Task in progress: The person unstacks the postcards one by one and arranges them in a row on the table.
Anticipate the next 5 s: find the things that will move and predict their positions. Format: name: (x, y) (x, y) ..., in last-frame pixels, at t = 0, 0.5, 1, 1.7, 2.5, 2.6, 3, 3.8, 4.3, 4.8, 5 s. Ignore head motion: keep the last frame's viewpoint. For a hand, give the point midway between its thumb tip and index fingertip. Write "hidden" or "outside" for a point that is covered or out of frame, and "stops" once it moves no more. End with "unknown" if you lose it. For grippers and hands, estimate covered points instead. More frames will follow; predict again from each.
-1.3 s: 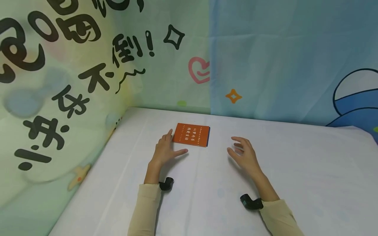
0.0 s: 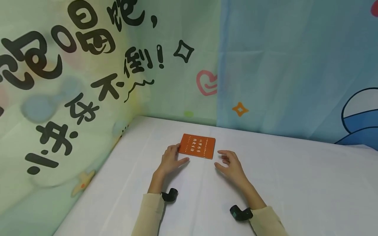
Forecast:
orange postcard: (197, 146) (197, 146) (197, 146) (196, 147) (196, 148) (196, 148) (197, 148) (198, 151) (200, 154) (200, 157) (198, 159)
left hand: (192, 150) (192, 150) (192, 151) (191, 151) (191, 149) (191, 149) (191, 149) (192, 151) (194, 154) (194, 156) (193, 158)

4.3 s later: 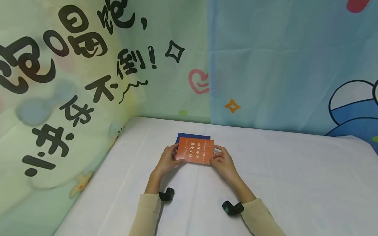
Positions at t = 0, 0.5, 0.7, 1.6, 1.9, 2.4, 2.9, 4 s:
orange postcard: (194, 151) (195, 154) (193, 156) (189, 161) (186, 163) (179, 165) (173, 168) (163, 167)
left hand: (189, 151) (189, 154) (188, 155) (183, 160) (180, 162) (174, 164) (168, 166) (157, 167)
right hand: (219, 151) (219, 153) (218, 154) (214, 158) (211, 160) (205, 162) (199, 166) (188, 171)

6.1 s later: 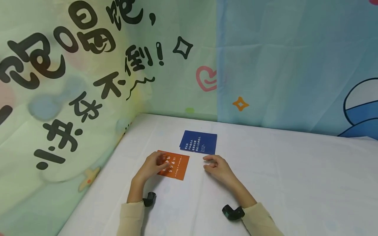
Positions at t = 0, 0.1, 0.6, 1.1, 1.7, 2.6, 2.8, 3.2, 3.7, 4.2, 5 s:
left hand: (177, 158) (178, 157) (184, 155) (188, 152) (191, 145) stops
right hand: (211, 161) (213, 159) (218, 156) (220, 153) (222, 149) stops

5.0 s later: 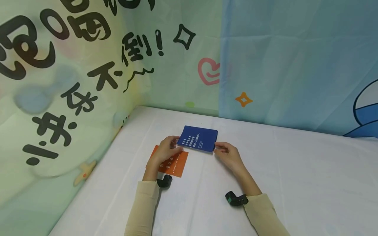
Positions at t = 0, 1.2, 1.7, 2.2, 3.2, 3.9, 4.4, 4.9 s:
blue postcard with long white text: (198, 138) (197, 139) (199, 140) (200, 142) (205, 150) (205, 155) (205, 160) (205, 162)
left hand: (189, 142) (190, 140) (191, 140) (193, 142) (196, 150) (197, 154) (196, 158) (196, 160)
right hand: (221, 145) (221, 146) (223, 146) (226, 146) (232, 148) (232, 149) (233, 151) (234, 153)

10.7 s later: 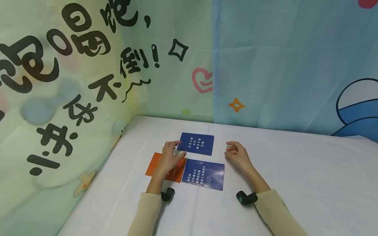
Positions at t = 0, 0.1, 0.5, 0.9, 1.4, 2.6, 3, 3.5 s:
right hand: (233, 147) (232, 147) (229, 146) (227, 146) (225, 143) (220, 141) stops

